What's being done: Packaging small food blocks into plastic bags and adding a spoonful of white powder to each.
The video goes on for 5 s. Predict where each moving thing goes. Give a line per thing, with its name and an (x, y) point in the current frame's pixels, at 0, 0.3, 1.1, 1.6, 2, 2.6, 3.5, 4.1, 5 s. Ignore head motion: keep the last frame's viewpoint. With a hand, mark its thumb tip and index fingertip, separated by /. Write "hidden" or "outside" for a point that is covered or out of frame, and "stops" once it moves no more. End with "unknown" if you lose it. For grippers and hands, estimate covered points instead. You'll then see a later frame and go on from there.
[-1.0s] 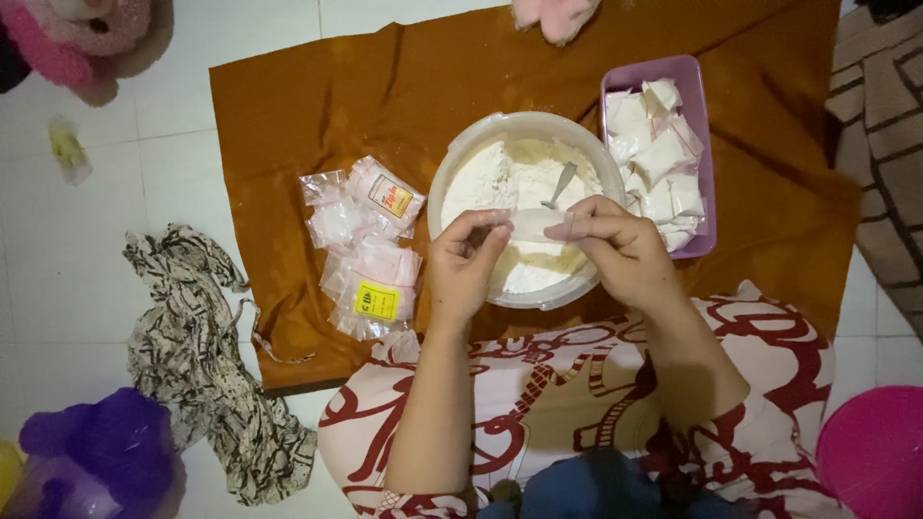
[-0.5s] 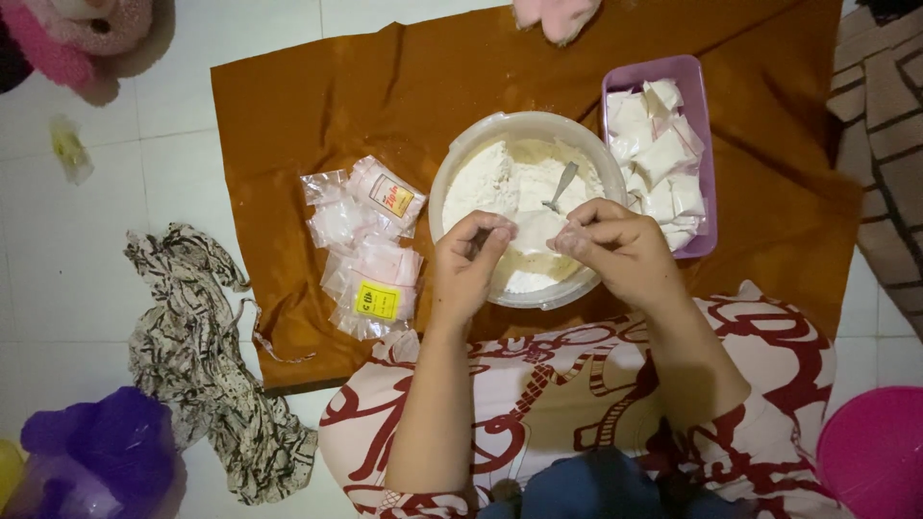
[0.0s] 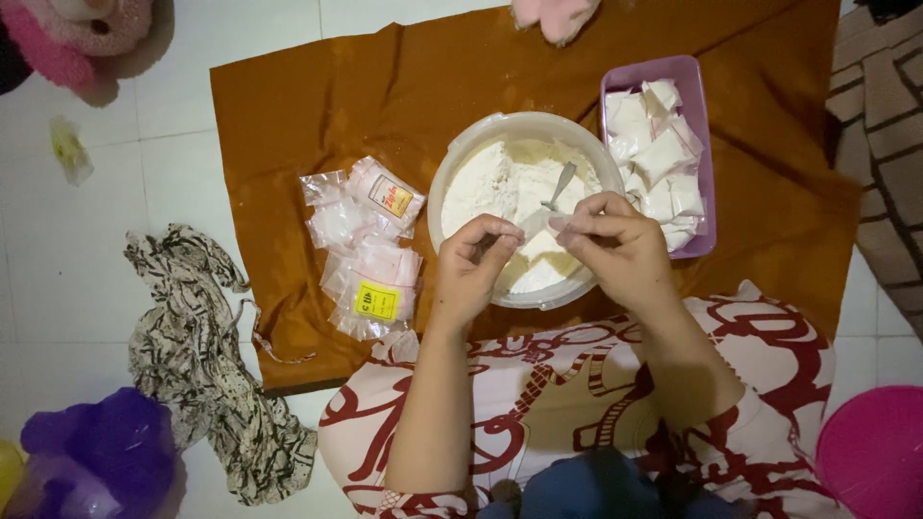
small clear plastic bag: (535, 223) (533, 233) (533, 231) (550, 248) (549, 250) (547, 252) (489, 222) (484, 214) (481, 212)
metal spoon: (561, 183) (561, 183) (561, 183) (561, 183) (561, 183) (561, 183) (561, 183) (547, 208) (591, 201)
left hand: (514, 236)/(516, 235) (514, 236)/(516, 237) (502, 225)/(506, 226) (551, 255)/(552, 227) (563, 262)/(554, 231) (558, 262)/(546, 237) (522, 234)/(489, 211) (504, 222)/(471, 200) (503, 222)/(466, 200)
right hand: (562, 234)/(559, 225) (562, 244)/(549, 241) (549, 249)/(562, 240) (542, 257)/(550, 242) (547, 257)/(550, 249) (549, 256)/(552, 246) (553, 212)/(566, 182) (547, 213)/(542, 211) (649, 169)/(626, 174)

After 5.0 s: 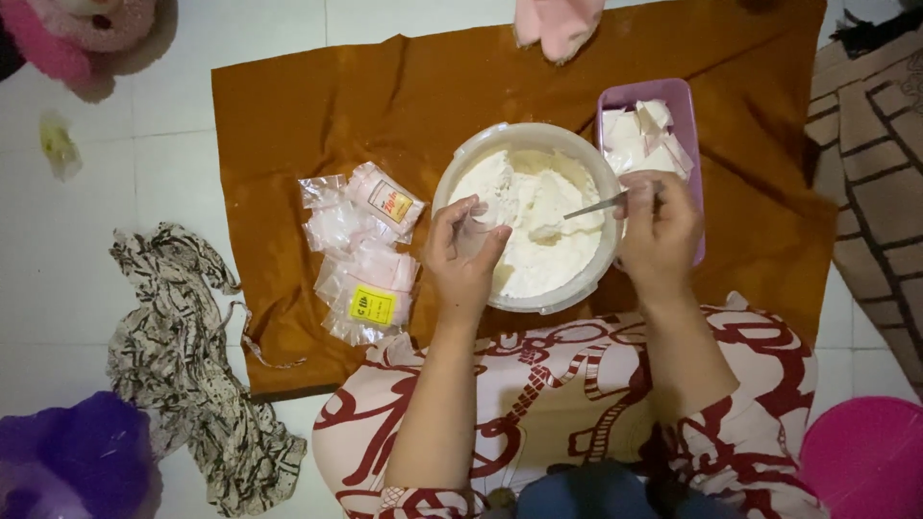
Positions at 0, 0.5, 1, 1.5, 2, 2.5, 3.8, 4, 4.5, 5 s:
small clear plastic bag: (486, 216) (494, 217) (497, 220) (516, 229) (530, 239) (526, 243) (478, 226) (487, 229) stops
metal spoon: (591, 209) (605, 199) (607, 195) (613, 198) (623, 208) (589, 225) (600, 193) (567, 194) (567, 225) (598, 202)
left hand: (507, 226)/(472, 204) (514, 229)/(478, 207) (522, 232)/(489, 209) (539, 244)/(510, 214) (548, 253)/(527, 222) (547, 255)/(531, 222) (511, 228)/(491, 216) (505, 230)/(486, 209) (517, 232)/(492, 208) (511, 228)/(494, 194)
right hand: (647, 179)/(625, 185) (687, 168)/(654, 184) (701, 162)/(668, 178) (732, 161)/(697, 173) (736, 158)/(703, 173) (671, 190)/(633, 210) (678, 214)/(629, 201) (584, 198)/(576, 198) (584, 198)/(573, 212) (688, 171)/(656, 180)

